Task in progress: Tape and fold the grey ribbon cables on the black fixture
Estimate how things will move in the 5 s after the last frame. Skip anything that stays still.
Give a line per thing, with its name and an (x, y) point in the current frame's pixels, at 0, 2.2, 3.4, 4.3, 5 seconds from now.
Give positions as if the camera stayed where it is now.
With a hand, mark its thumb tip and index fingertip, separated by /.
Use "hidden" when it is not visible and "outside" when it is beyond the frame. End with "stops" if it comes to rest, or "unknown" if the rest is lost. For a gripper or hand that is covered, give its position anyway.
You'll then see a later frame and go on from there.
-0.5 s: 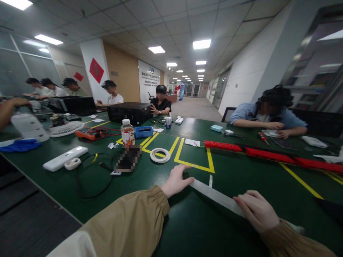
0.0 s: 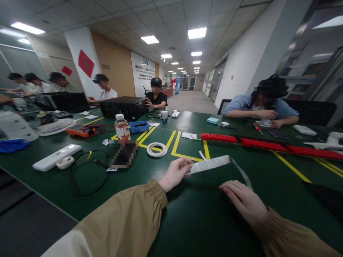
grey ribbon cable: (221, 161) (252, 180) (231, 179) (227, 183) (226, 188)
left hand: (192, 166)/(194, 165) (198, 171)/(196, 174) (185, 160)/(184, 164) (198, 182)/(207, 167) (199, 186)/(205, 176)

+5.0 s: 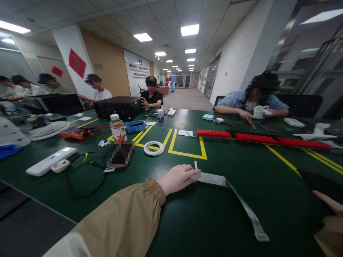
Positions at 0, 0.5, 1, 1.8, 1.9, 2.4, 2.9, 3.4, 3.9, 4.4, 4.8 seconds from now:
grey ribbon cable: (221, 181) (229, 180) (233, 187) (223, 192) (212, 185) (223, 195) (223, 195) (224, 194) (226, 192) (228, 194) (227, 195)
flat black fixture sheet: (324, 184) (261, 167) (225, 181) (223, 184) stops
left hand: (196, 181)/(201, 170) (199, 180)/(204, 167) (198, 182)/(203, 169) (201, 185)/(205, 176) (201, 185)/(206, 176) (202, 185)/(205, 179) (201, 188)/(205, 182) (207, 203)/(209, 186) (206, 201)/(208, 189) (213, 206)/(211, 173) (214, 206)/(213, 174)

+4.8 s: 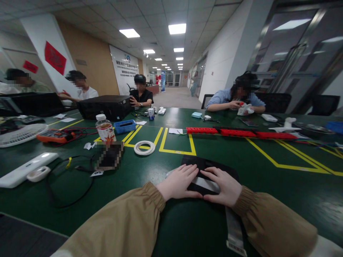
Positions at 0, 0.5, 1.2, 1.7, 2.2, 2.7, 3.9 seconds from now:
grey ribbon cable: (213, 187) (213, 186) (223, 176) (262, 173) (292, 171) (297, 176) (297, 176)
flat black fixture sheet: (209, 177) (209, 177) (221, 168) (265, 170) (298, 171) (295, 174) (295, 174)
left hand: (203, 198)/(201, 169) (203, 198)/(203, 171) (199, 191)/(202, 178) (199, 190)/(202, 179) (199, 190)/(202, 178) (190, 179)/(194, 169) (189, 179)/(194, 171)
right hand: (205, 196)/(200, 172) (205, 196)/(200, 174) (214, 181)/(217, 164) unknown

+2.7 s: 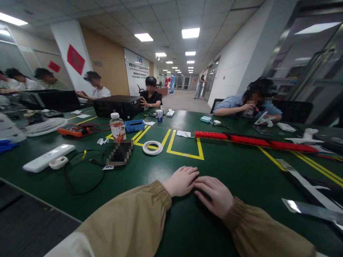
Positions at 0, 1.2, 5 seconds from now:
right hand: (199, 189)/(194, 184) (198, 197)/(192, 194) unknown

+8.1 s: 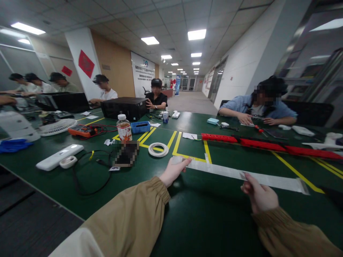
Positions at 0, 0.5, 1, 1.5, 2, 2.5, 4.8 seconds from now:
grey ribbon cable: (236, 173) (237, 173) (236, 174) (223, 169) (223, 172) (224, 178) (226, 187)
left hand: (191, 158)/(187, 166) (173, 147)/(188, 163) (190, 161)/(191, 172) (185, 156)/(185, 165) (185, 156)/(184, 165) (185, 162)/(185, 168) (198, 183)/(199, 175)
right hand: (241, 173)/(245, 178) (242, 173)/(245, 180) (240, 173)/(242, 181) (235, 180)/(231, 170) (231, 180)/(226, 174) (229, 182)/(227, 182) (291, 184)/(300, 190)

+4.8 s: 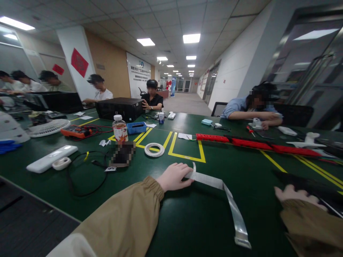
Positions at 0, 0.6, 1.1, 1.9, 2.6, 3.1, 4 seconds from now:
grey ribbon cable: (218, 183) (222, 186) (224, 184) (204, 179) (223, 211) stops
flat black fixture sheet: (311, 188) (221, 174) (212, 176) stops
left hand: (193, 181)/(194, 173) (194, 180)/(197, 170) (196, 181)/(199, 171) (194, 176)/(197, 173) (194, 176)/(198, 170) (196, 178)/(199, 174) (194, 182)/(196, 180)
right hand: (276, 179)/(284, 184) (218, 190)/(211, 177) (222, 184)/(213, 177) (208, 178)/(202, 176) (201, 174)/(196, 166) stops

